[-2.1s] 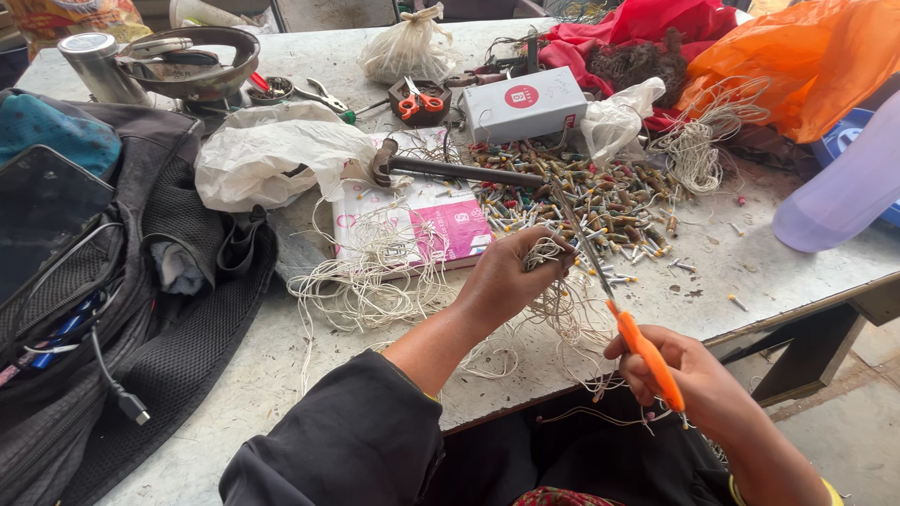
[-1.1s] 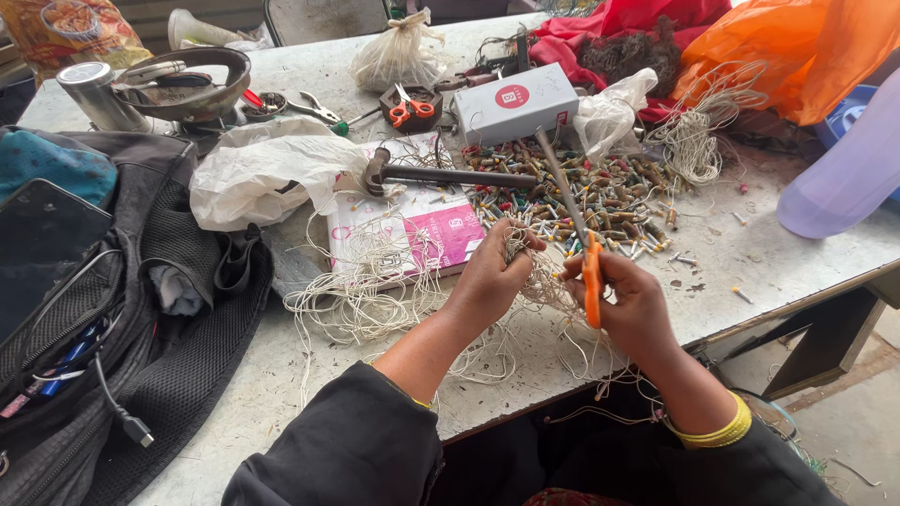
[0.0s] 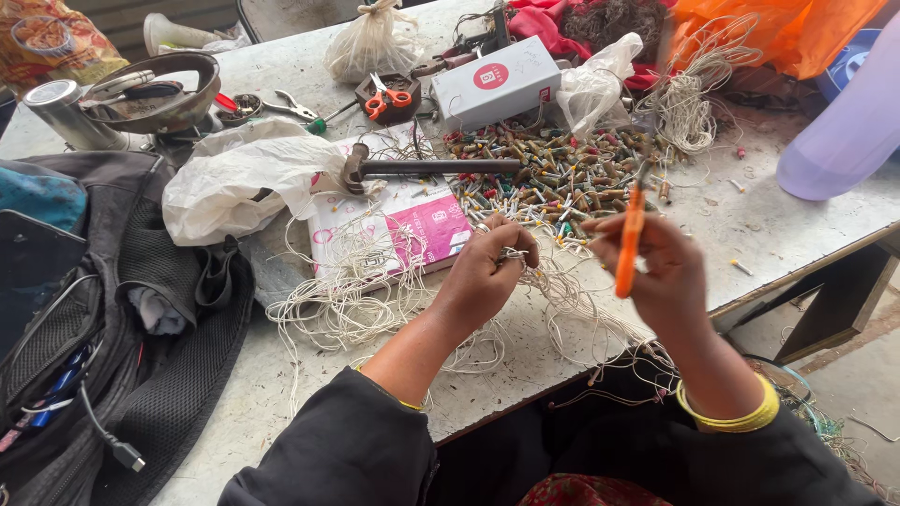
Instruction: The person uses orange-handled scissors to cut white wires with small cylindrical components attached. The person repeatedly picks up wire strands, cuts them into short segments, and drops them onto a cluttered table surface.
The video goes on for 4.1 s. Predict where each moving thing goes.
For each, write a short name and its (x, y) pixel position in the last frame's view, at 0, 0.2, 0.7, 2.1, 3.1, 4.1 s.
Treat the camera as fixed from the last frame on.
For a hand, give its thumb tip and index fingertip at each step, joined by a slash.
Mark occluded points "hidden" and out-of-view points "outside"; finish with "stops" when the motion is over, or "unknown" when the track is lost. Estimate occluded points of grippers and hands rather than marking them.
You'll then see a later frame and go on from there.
large orange-handled scissors: (636, 204) (597, 221) (606, 232) (607, 246) (660, 340) (650, 308)
bunch of white wires with small components: (543, 275) (546, 275) (554, 280) (562, 289) (532, 271) (545, 278)
left hand: (514, 262)/(528, 262) (534, 267)/(529, 259) (533, 277)/(547, 266) (559, 280)/(566, 259) (533, 243)/(502, 194) (542, 251)/(525, 203)
right hand: (598, 247)/(602, 229) (570, 270)/(576, 256) (579, 270)/(583, 261) (576, 276)/(590, 265) (654, 405)/(669, 364) (670, 376)/(649, 355)

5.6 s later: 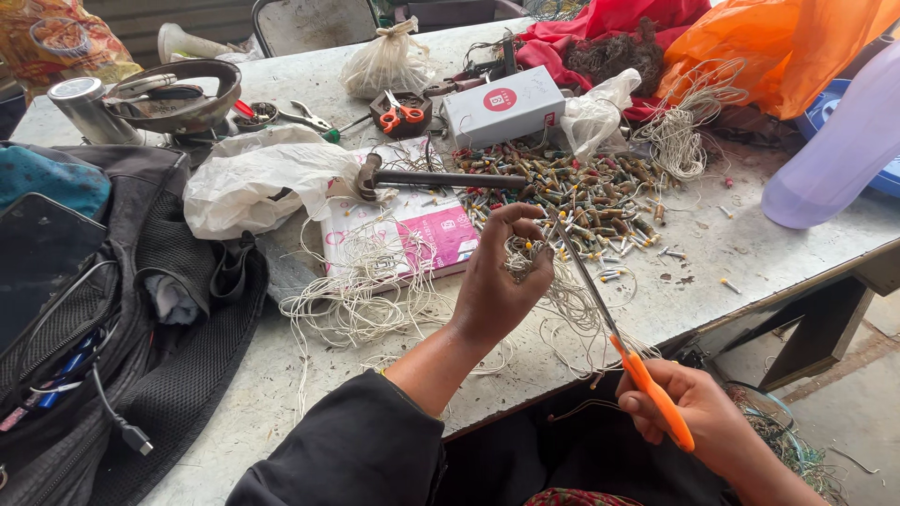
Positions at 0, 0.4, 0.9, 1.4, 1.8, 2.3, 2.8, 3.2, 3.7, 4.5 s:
large orange-handled scissors: (619, 342) (613, 342) (610, 330) (616, 315) (613, 244) (652, 225) (670, 274) (640, 354) (609, 315) (606, 306)
bunch of white wires with small components: (553, 284) (553, 285) (558, 290) (558, 292) (565, 298) (573, 297) (546, 280) (545, 290) (557, 301) (552, 299)
left hand: (545, 257)/(533, 212) (557, 264)/(546, 208) (565, 277)/(536, 187) (557, 271)/(524, 185) (569, 287)/(529, 189) (577, 282)/(578, 255) (543, 239)/(540, 242) (545, 249)/(538, 250) (566, 276)/(559, 270) (556, 264)/(550, 262)
right hand: (628, 398)/(625, 398) (622, 397)/(621, 398) (616, 385)/(613, 387) (615, 363)/(614, 371) (591, 287)/(587, 262) (610, 260)/(610, 253) (658, 345)/(634, 308) (641, 429)/(662, 398) (596, 374)/(616, 352) (605, 365)/(606, 347)

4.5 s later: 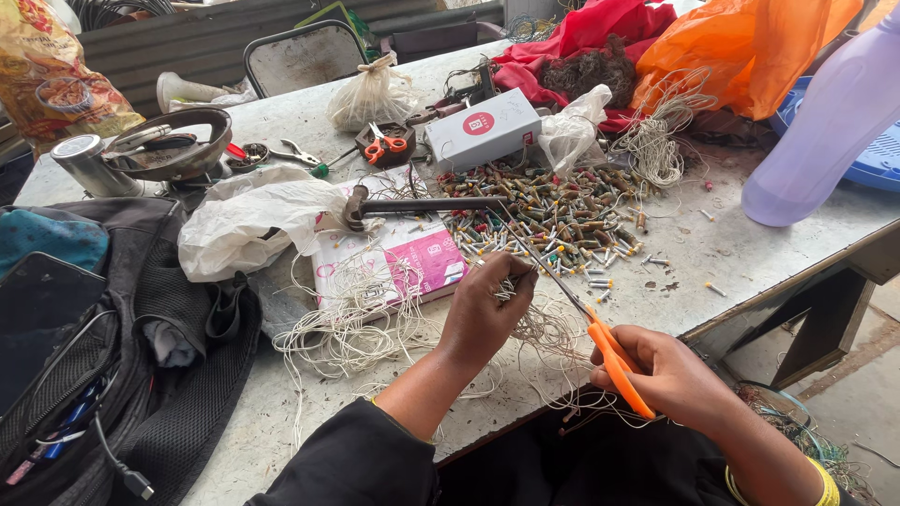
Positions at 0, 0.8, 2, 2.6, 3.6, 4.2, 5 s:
large orange-handled scissors: (591, 318) (592, 321) (617, 270) (605, 273) (611, 275) (599, 275) (612, 279)
bunch of white wires with small components: (533, 316) (537, 316) (530, 295) (551, 321) (547, 321) (544, 321) (545, 332)
left hand: (534, 282)/(528, 280) (539, 286)/(534, 281) (496, 251)/(502, 247) (557, 325)/(565, 292) (558, 311)/(554, 279) (556, 316)/(564, 273) (557, 327)/(566, 306)
right hand: (594, 377)/(595, 358) (589, 379)/(596, 362) (601, 327)/(597, 300) (583, 320)/(588, 299) (586, 322)/(588, 306) (582, 324)/(578, 296) (582, 327)/(585, 310)

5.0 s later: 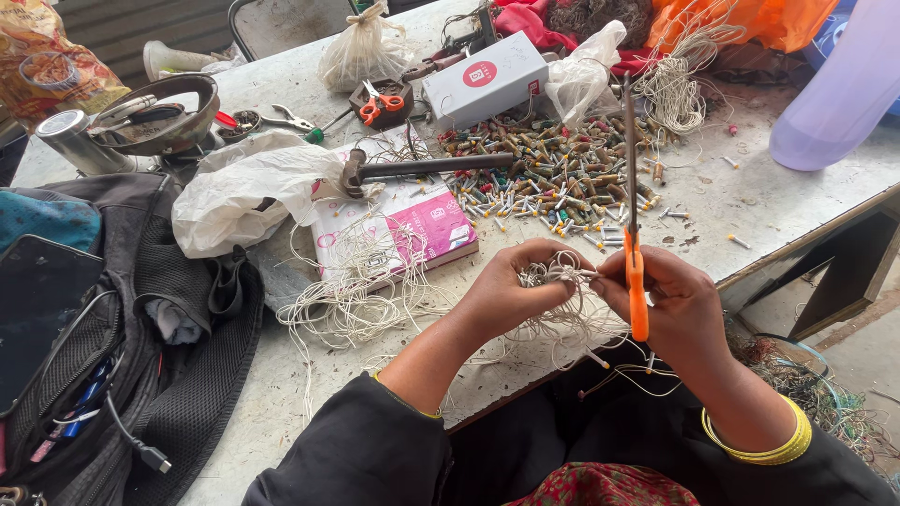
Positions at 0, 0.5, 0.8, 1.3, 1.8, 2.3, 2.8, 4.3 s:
large orange-handled scissors: (633, 236) (633, 234) (627, 235) (671, 201) (647, 323) (613, 284) (595, 261) (627, 211)
bunch of white wires with small components: (560, 295) (560, 306) (557, 311) (555, 291) (525, 270) (541, 282) (539, 272) (553, 312)
left hand: (572, 290)/(582, 267) (573, 293)/(582, 270) (586, 280)/(574, 272) (558, 243)/(561, 248) (517, 212)/(516, 216) (557, 248)/(552, 239) (541, 225)/(539, 224) (577, 293)/(580, 285)
right hand: (600, 289)/(602, 271) (603, 280)/(608, 264) (601, 278)/(606, 261) (626, 268)/(628, 243) (673, 386)/(650, 363) (655, 326)/(617, 336) (625, 295)/(606, 313) (596, 268)/(597, 261)

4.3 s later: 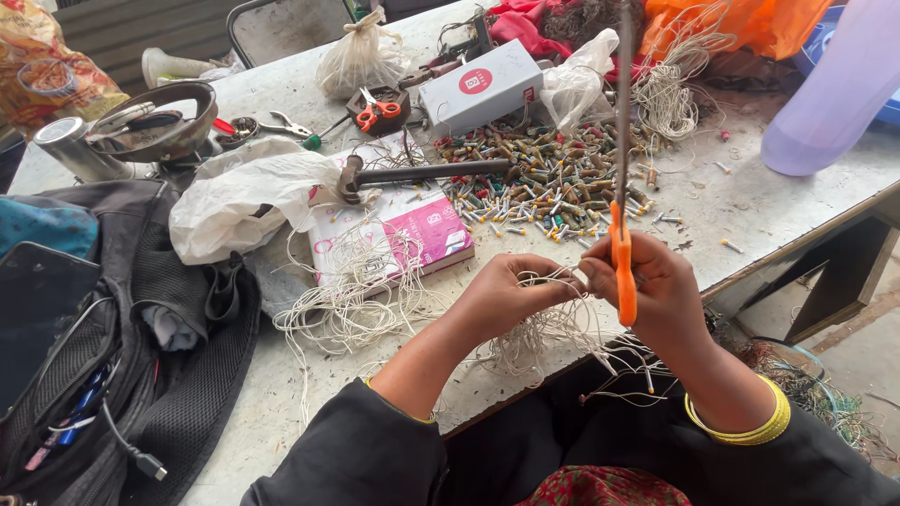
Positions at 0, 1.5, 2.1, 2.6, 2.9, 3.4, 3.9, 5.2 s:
large orange-handled scissors: (620, 214) (642, 317) (612, 293) (603, 253) (604, 262) (612, 295) (618, 280) (541, 252)
bunch of white wires with small components: (548, 312) (535, 292) (537, 304) (523, 289) (502, 288) (427, 272) (523, 292) (515, 296)
left hand: (572, 294)/(574, 286) (543, 232)/(548, 238) (560, 252)/(564, 254) (519, 229)/(523, 233) (492, 215)/(494, 241) (328, 167)/(364, 200) (435, 217)/(427, 190) (510, 276)/(507, 242)
right hand: (590, 269)/(591, 262) (640, 390)/(647, 346) (612, 362)/(611, 332) (601, 300)/(599, 294) (596, 319)/(591, 289) (617, 362)/(615, 338) (621, 331)/(611, 323) (540, 298)/(543, 277)

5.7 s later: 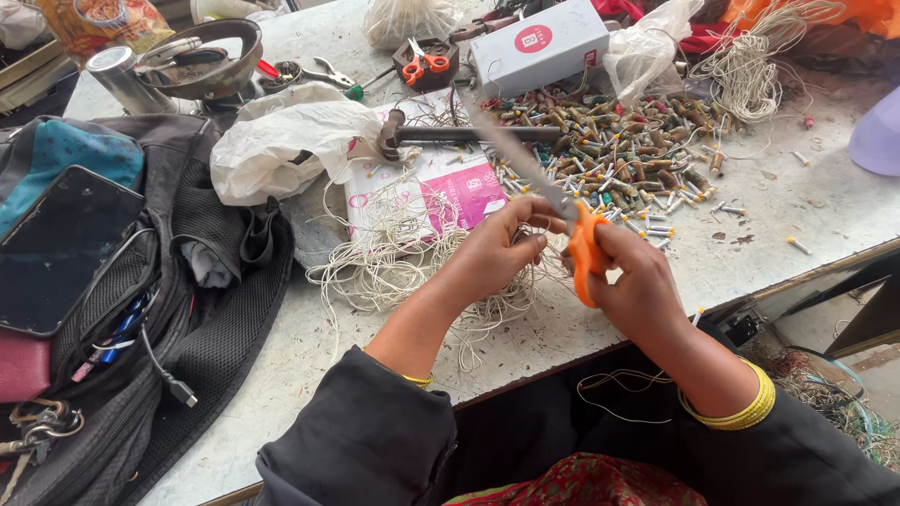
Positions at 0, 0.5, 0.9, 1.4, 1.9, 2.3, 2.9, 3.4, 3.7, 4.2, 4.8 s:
large orange-handled scissors: (578, 219) (602, 203) (652, 199) (647, 326) (620, 278) (617, 272) (739, 271) (625, 312) (603, 295) (614, 243) (687, 244)
bunch of white wires with small components: (548, 261) (569, 254) (561, 259) (562, 259) (564, 257) (561, 253) (583, 275) (530, 306) (484, 266) (561, 302) (584, 311)
left hand: (549, 241)/(562, 213) (572, 244)/(565, 239) (558, 220)/(553, 227) (546, 206)/(541, 209) (559, 228)/(559, 221) (561, 227)/(558, 221) (502, 159)/(494, 158) (245, 123)/(227, 128) (342, 127)/(332, 137) (470, 202)/(474, 144) (590, 254)/(559, 262)
right hand: (581, 267)/(588, 244) (600, 244)/(605, 214) (612, 253)/(625, 210) (699, 371)/(649, 377) (674, 313)/(617, 335) (649, 306)/(618, 325) (695, 349)/(698, 301) (613, 372)/(616, 324) (591, 357)/(596, 316) (590, 301)/(585, 280) (622, 284)/(631, 262)

